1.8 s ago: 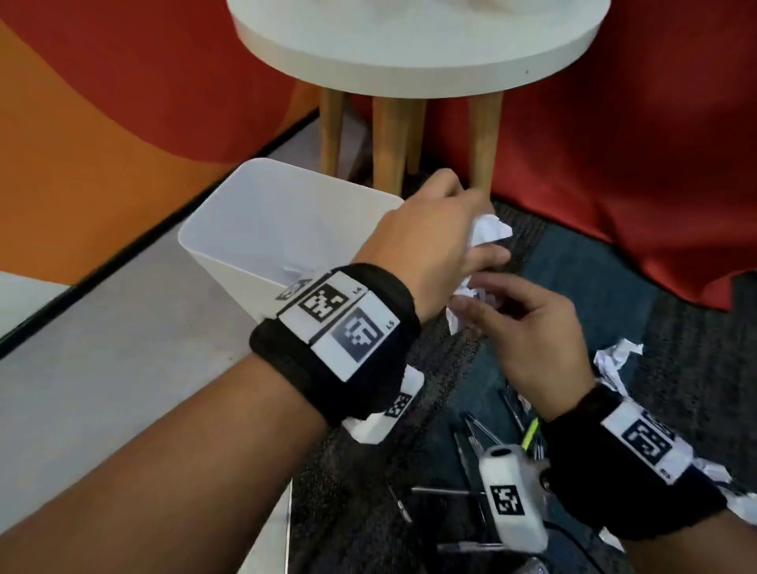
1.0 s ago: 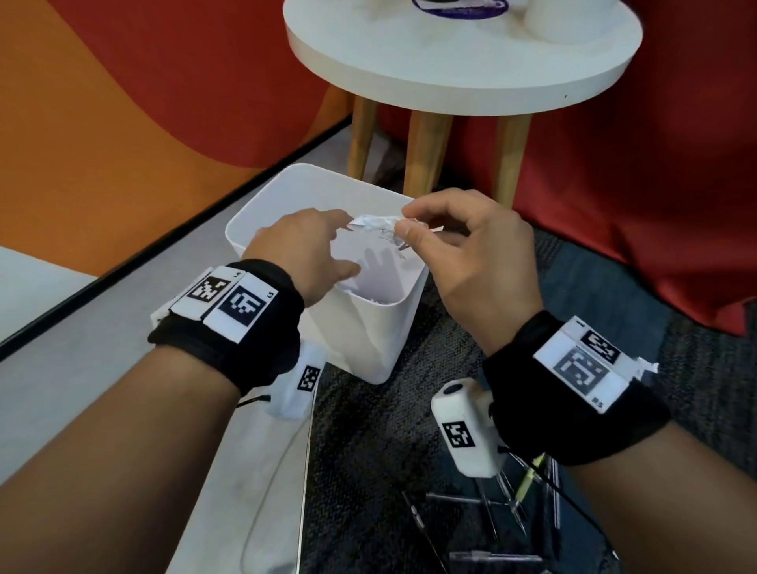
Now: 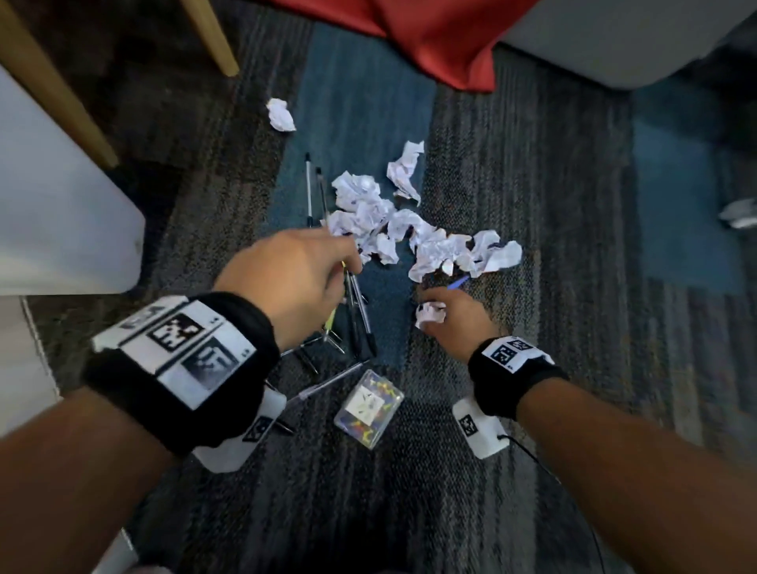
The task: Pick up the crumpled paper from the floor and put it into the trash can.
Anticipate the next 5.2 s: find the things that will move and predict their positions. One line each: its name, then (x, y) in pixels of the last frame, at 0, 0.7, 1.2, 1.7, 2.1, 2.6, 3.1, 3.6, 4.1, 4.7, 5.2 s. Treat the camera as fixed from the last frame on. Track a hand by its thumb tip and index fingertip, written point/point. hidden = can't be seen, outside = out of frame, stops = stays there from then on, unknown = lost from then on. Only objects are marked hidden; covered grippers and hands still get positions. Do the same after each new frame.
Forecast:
small crumpled paper ball: (431, 314) (429, 341) (407, 355) (216, 249) hidden hidden hidden hidden hidden hidden hidden
crumpled white paper ball: (358, 243) (358, 243) (349, 225) (279, 121) outside outside hidden hidden hidden hidden hidden
small crumpled paper ball: hidden hidden hidden hidden hidden (265, 232) (265, 232) (365, 273) (365, 278) (365, 283) (355, 272)
crumpled white paper ball: (341, 224) (341, 224) (341, 224) (341, 224) (341, 224) (341, 224) (341, 224) (341, 224) (341, 224) (329, 213) (302, 190)
left hand: (344, 272)/(360, 271) (386, 275)/(408, 256) (391, 260)/(395, 255) (227, 126)/(299, 101) unknown
right hand: (423, 326)/(421, 301) (420, 355)/(423, 343) (394, 371)/(402, 357) (250, 300)/(247, 272) outside outside outside (366, 288)/(362, 269) (369, 284)/(359, 265) (378, 297)/(358, 265) (373, 281)/(362, 275)

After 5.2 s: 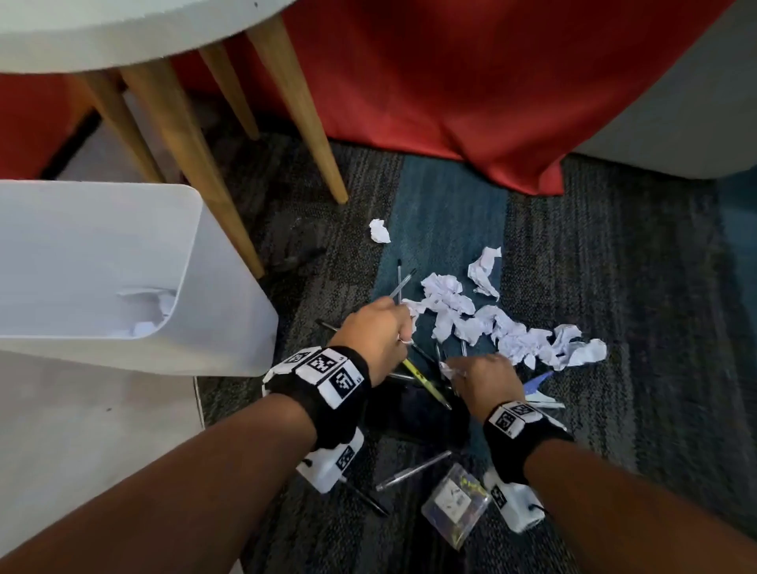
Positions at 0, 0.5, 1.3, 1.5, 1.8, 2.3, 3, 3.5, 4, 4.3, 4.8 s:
small crumpled paper ball: (447, 370) (437, 362) outside outside outside hidden hidden hidden hidden hidden hidden
crumpled white paper ball: (412, 311) (376, 302) outside outside hidden hidden hidden hidden hidden hidden hidden
small crumpled paper ball: (471, 329) (471, 329) (471, 329) (471, 329) (471, 329) (471, 329) (471, 329) (442, 365) (432, 396) (444, 401) (413, 343)
crumpled white paper piece: (444, 324) (444, 324) (444, 324) (444, 324) (444, 324) (444, 324) (444, 324) (430, 335) (429, 327) (436, 334) (412, 297)
left hand: (400, 341)/(409, 338) (377, 321)/(385, 281) (53, 273)/(16, 237) (48, 293)/(17, 237) (8, 279)/(11, 221) (179, 223)/(208, 193) (414, 358)/(429, 356) (412, 365)/(432, 333) (411, 356)/(444, 322) (419, 340)/(440, 322) (411, 297)/(395, 279)
right hand: (462, 376)/(450, 369) (436, 368)/(433, 350) (60, 222)/(67, 189) (37, 214)/(49, 185) (35, 221)/(51, 193) (302, 257)/(302, 261) (436, 343)/(444, 319) (437, 387)/(434, 378) (430, 401)/(423, 393) (437, 410)/(432, 400) (405, 346)/(405, 330)

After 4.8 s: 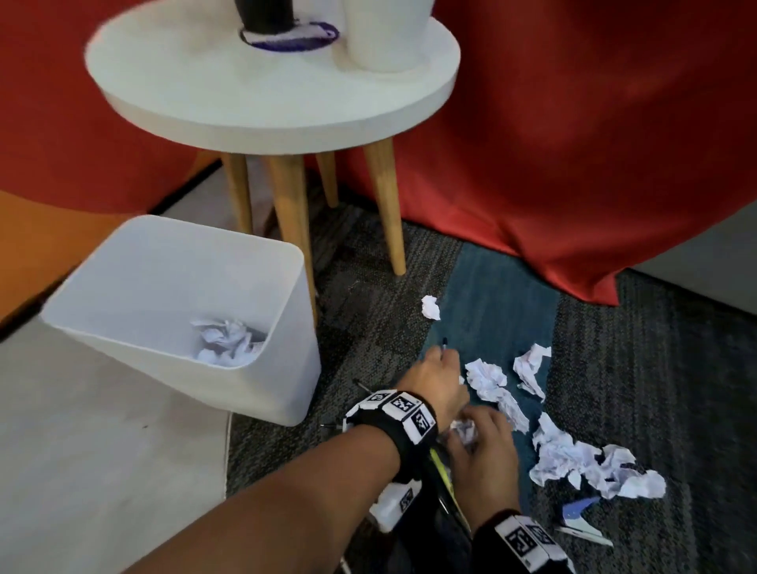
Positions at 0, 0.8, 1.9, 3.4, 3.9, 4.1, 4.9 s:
small crumpled paper ball: (464, 431) (221, 303) hidden hidden hidden hidden hidden
crumpled white paper piece: (460, 381) (212, 229) hidden hidden hidden hidden hidden
crumpled white paper ball: (485, 378) (485, 378) (485, 378) (465, 442) (478, 379) hidden hidden
crumpled white paper piece: (512, 411) (512, 411) (512, 411) (473, 431) (498, 381) (482, 318) (247, 249)
left hand: (464, 382)/(450, 360) (231, 259)/(239, 235) (404, 301)/(427, 295) (454, 434)/(476, 400) (462, 385)/(476, 364) (463, 311)/(465, 292) (225, 312)/(224, 292)
right hand: (450, 432)/(453, 415) (238, 310)/(237, 295) (391, 405)/(379, 396) (474, 429)/(474, 431) (483, 389)/(491, 363) (468, 321)/(474, 295) (236, 258)/(233, 230)

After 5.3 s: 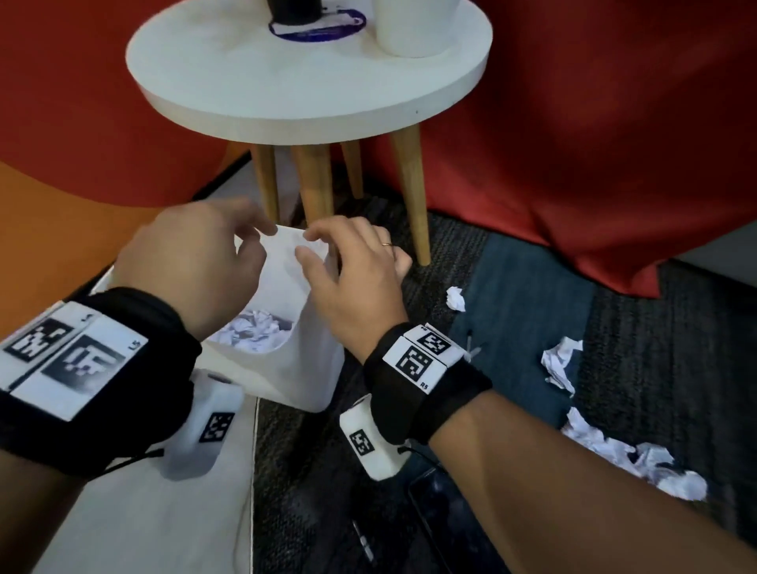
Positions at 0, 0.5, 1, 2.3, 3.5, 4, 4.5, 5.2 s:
long twisted crumpled paper: (561, 361) (561, 361) (561, 349) (499, 342) (228, 237) hidden hidden hidden
small crumpled paper wad: (455, 299) (455, 299) (455, 299) (481, 290) hidden hidden hidden hidden
crumpled white paper piece: (683, 484) (683, 484) (683, 484) (683, 484) (683, 484) (683, 484) (683, 484) (662, 502)
large crumpled white paper: (594, 438) (594, 438) (594, 438) (594, 438) (594, 438) (594, 438) (594, 438) (621, 461)
left hand: (255, 236)/(280, 232) (476, 270)/(487, 273) (456, 317)/(459, 312) (463, 287)/(477, 283) (170, 269)/(192, 266) (372, 228)/(392, 233) (583, 380)/(594, 382) (590, 462)/(625, 450)
right hand: (303, 250)/(307, 241) (498, 338)/(492, 332) (535, 371)/(545, 348) (497, 366)/(489, 347) (236, 258)/(222, 225) (390, 309)/(393, 289) (576, 446)/(572, 437) (647, 512)/(663, 497)

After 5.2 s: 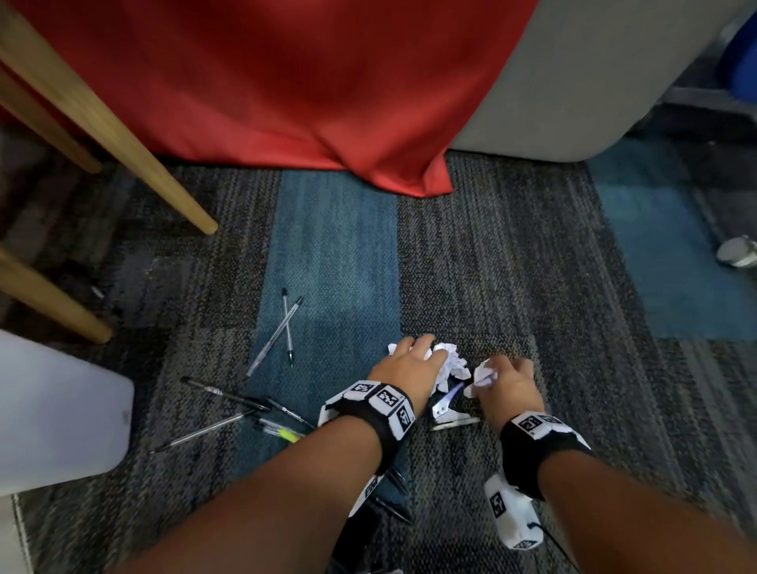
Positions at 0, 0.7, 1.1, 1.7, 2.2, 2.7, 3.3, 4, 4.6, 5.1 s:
crumpled white paper piece: (483, 378) (493, 383) (447, 364) (197, 241) outside outside hidden hidden hidden hidden
large crumpled white paper: (440, 361) (437, 362) (404, 352) (49, 143) outside outside hidden hidden hidden hidden
crumpled white paper scrap: (460, 353) (460, 353) (460, 353) (460, 353) (460, 353) (460, 353) (460, 353) (460, 353) (484, 431) (356, 348)
small crumpled paper scrap: (452, 361) (452, 361) (452, 361) (452, 361) (452, 361) (452, 361) (452, 361) (452, 361) (420, 351) (266, 342)
left hand: (414, 376)/(441, 349) (421, 381)/(438, 360) (386, 357)/(407, 342) (105, 186)/(127, 145) outside outside (59, 305)/(110, 269) (378, 382)/(387, 374) (436, 379)/(435, 377) (332, 344)/(340, 321)
right hand: (476, 391)/(485, 371) (489, 386)/(499, 370) (458, 359)/(457, 353) (186, 238)/(185, 236) outside outside (244, 344)/(248, 350) (415, 386)/(400, 371) (469, 429)/(469, 412) (371, 379)/(355, 357)

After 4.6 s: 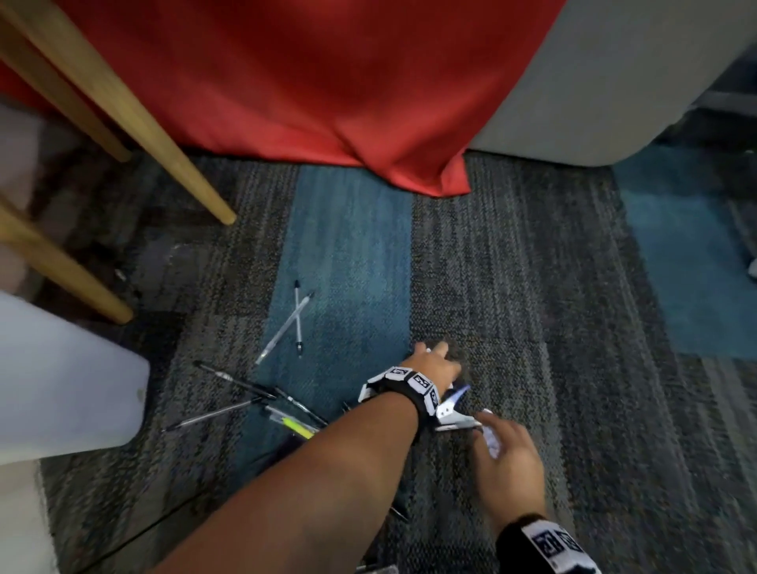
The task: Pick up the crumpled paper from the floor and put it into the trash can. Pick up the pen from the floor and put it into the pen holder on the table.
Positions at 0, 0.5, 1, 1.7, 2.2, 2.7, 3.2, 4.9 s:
crumpled white paper scrap: (490, 436) (360, 343) outside hidden hidden hidden hidden hidden
small crumpled paper scrap: (431, 352) (277, 330) outside hidden hidden hidden hidden hidden
left hand: (445, 380)/(444, 378) (342, 337)/(351, 316) outside outside unknown
right hand: (475, 433)/(476, 416) (379, 374)/(363, 352) outside outside (345, 535)/(307, 529) (247, 343)/(233, 330) (56, 267)/(82, 291) unknown

